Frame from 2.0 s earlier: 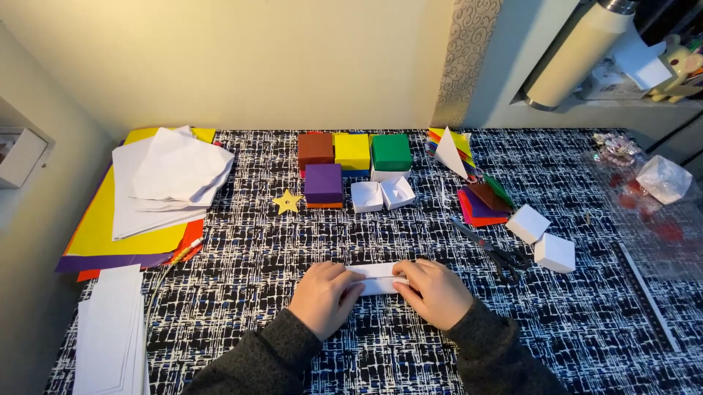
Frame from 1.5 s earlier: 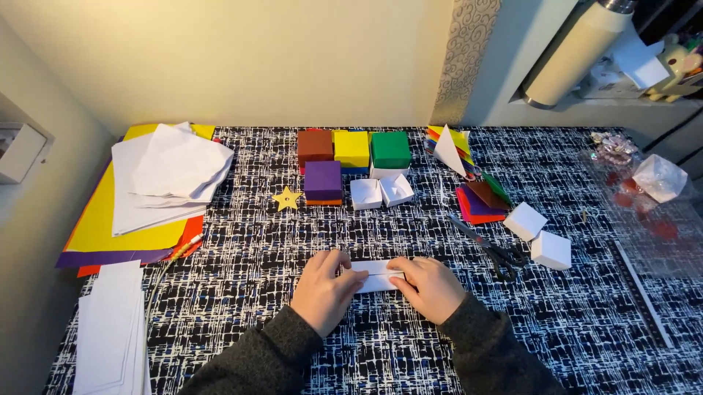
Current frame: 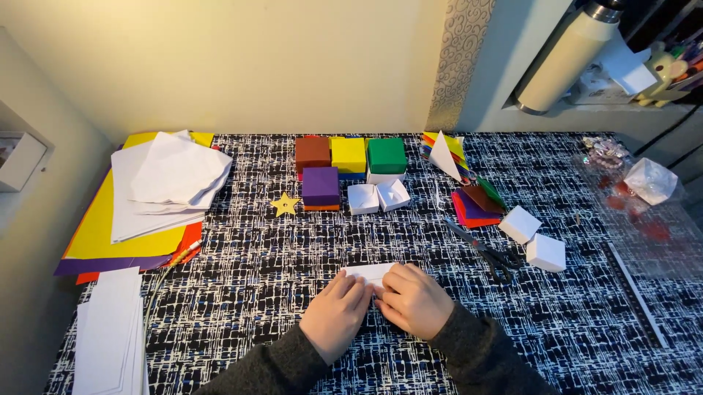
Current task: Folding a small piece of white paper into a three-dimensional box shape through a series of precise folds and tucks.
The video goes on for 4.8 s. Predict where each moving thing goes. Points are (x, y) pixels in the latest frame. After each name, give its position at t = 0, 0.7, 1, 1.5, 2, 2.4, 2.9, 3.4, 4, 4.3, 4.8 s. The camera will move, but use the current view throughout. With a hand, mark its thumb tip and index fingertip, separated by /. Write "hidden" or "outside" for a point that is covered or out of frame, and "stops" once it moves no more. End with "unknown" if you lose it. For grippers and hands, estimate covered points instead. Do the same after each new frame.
left hand: (360, 304)/(370, 285) (359, 312)/(367, 288) (358, 312)/(369, 291) (365, 311)/(369, 295) (371, 318)/(367, 299) (371, 317)/(370, 296) (361, 312)/(363, 301) (350, 305)/(347, 306) (355, 304)/(348, 304) (355, 304)/(347, 304) (354, 298)/(354, 290)
right hand: (376, 297)/(388, 301) (380, 301)/(385, 301) (380, 300)/(384, 303) (402, 298)/(398, 298) (396, 296)/(387, 284) (386, 301)/(378, 294) (385, 301)/(378, 295) (386, 302)/(379, 298) (385, 297)/(381, 294) (387, 300)/(378, 290) (392, 294)/(381, 286)

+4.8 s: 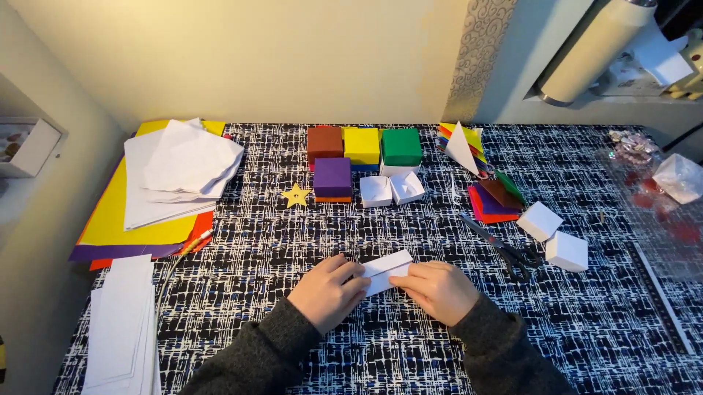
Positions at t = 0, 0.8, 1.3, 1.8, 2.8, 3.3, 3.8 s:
left hand: (365, 291)/(366, 283) (374, 299)/(384, 294) (370, 295)/(378, 293) (374, 287)/(370, 288) stops
right hand: (404, 289)/(393, 280) (403, 289)/(381, 269) (395, 293)/(380, 276) (395, 293)/(380, 280) (397, 293)/(395, 284) stops

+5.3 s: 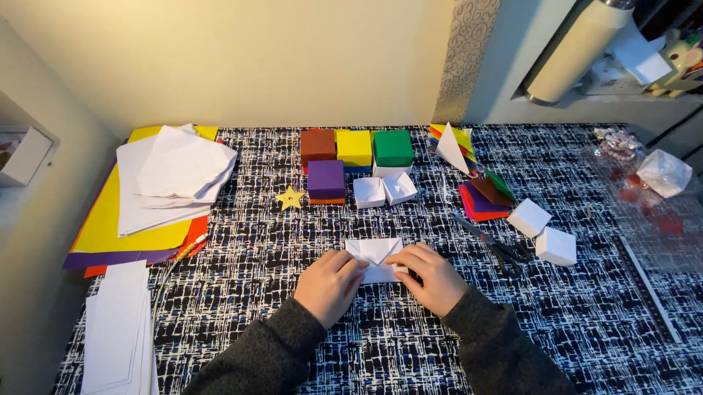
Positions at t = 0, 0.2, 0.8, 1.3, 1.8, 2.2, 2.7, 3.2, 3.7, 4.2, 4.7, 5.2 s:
left hand: (362, 274)/(362, 267) (365, 275)/(364, 268) (360, 282)/(372, 274) (363, 296)/(373, 281) (345, 301)/(355, 282) (332, 298)/(347, 281) (353, 304)/(356, 283) (362, 301)/(371, 277) (359, 301)/(371, 277) (351, 297)/(372, 277) (352, 297)/(371, 276) (350, 307)/(374, 281)
right hand: (398, 274)/(388, 263) (396, 274)/(388, 269) (397, 278)/(389, 275) (392, 289)/(384, 283) (406, 286)/(402, 283) (408, 286)/(401, 282) (408, 286)/(401, 280) (386, 288)/(384, 285) (384, 292)/(378, 283) (399, 284)/(404, 288) (409, 286)/(409, 287) (404, 271)/(399, 263)

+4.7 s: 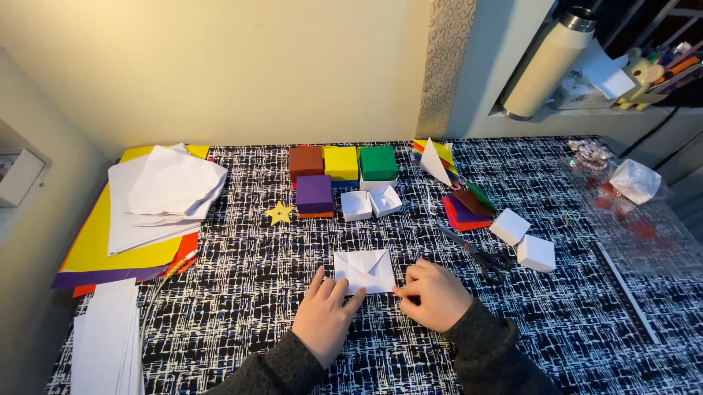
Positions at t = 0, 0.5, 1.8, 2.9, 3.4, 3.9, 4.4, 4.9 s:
left hand: (344, 309)/(363, 288) (343, 320)/(365, 293) (336, 292)/(350, 279) (362, 300)/(362, 280) (357, 303)/(362, 288) (356, 294)/(352, 292) (357, 291)/(352, 291) (356, 291)/(338, 297)
right hand: (399, 297)/(400, 297) (394, 281)/(388, 273) (389, 297)/(373, 278) (392, 295)/(380, 285) (388, 294)/(382, 286) (391, 286)/(384, 277) (386, 294)/(383, 288) (388, 292)/(383, 286)

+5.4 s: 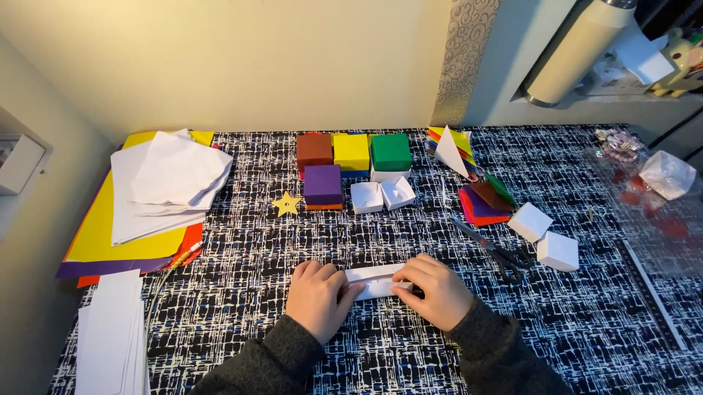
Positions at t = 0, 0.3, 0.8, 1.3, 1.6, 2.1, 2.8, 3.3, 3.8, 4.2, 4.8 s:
left hand: (363, 285)/(343, 292) (364, 284)/(340, 296) (368, 302)/(382, 291) (367, 301)/(379, 285) (373, 301)/(380, 288) (372, 301)/(379, 290) (362, 307)/(382, 292) (361, 306)/(379, 290) (371, 312)/(380, 300) (360, 313)/(357, 301) (367, 321)/(350, 299)
right hand: (395, 289)/(397, 285) (395, 286)/(394, 282) (392, 284)/(385, 280) (381, 308)/(380, 301) (384, 299)/(392, 307) (404, 295)/(439, 316) (404, 296)/(422, 313) (393, 305)/(385, 299) (403, 296)/(434, 321) (403, 294)/(440, 319) (399, 296)/(399, 300)

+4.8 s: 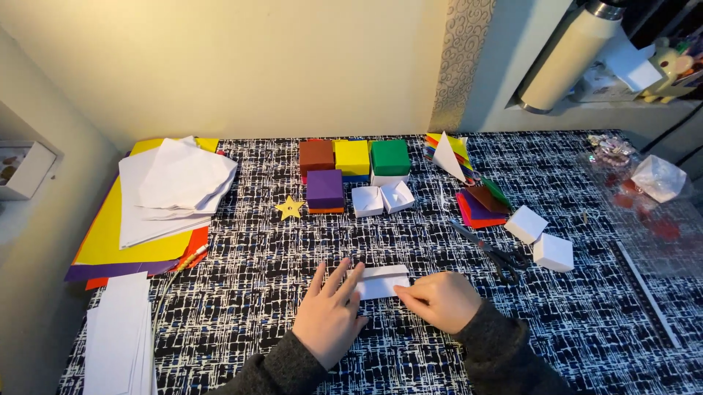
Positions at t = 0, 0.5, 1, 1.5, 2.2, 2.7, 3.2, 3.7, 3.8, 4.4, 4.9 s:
small folded white paper: (379, 282) (378, 282) (380, 281) (379, 282) (377, 277) (382, 297) (382, 312) (384, 310) (383, 307) (380, 298) (384, 305)
left hand: (370, 320)/(353, 300) (369, 310)/(369, 299) (368, 315)/(379, 294) (370, 314)/(377, 296) (368, 288)/(368, 283) (378, 297)/(372, 299) (380, 306)/(374, 306) (380, 299)/(372, 302) (376, 298)/(370, 300) (367, 293)/(366, 291) (367, 295)/(367, 293)
right hand: (401, 295)/(401, 301) (401, 298)/(428, 321) (410, 295)/(428, 323) (406, 288)/(397, 270) (390, 293)/(385, 278) (387, 298)/(383, 297) (386, 302)/(385, 305) (386, 299)/(385, 300) (390, 294)/(390, 298) (404, 284)/(408, 287) (387, 295)/(388, 296)

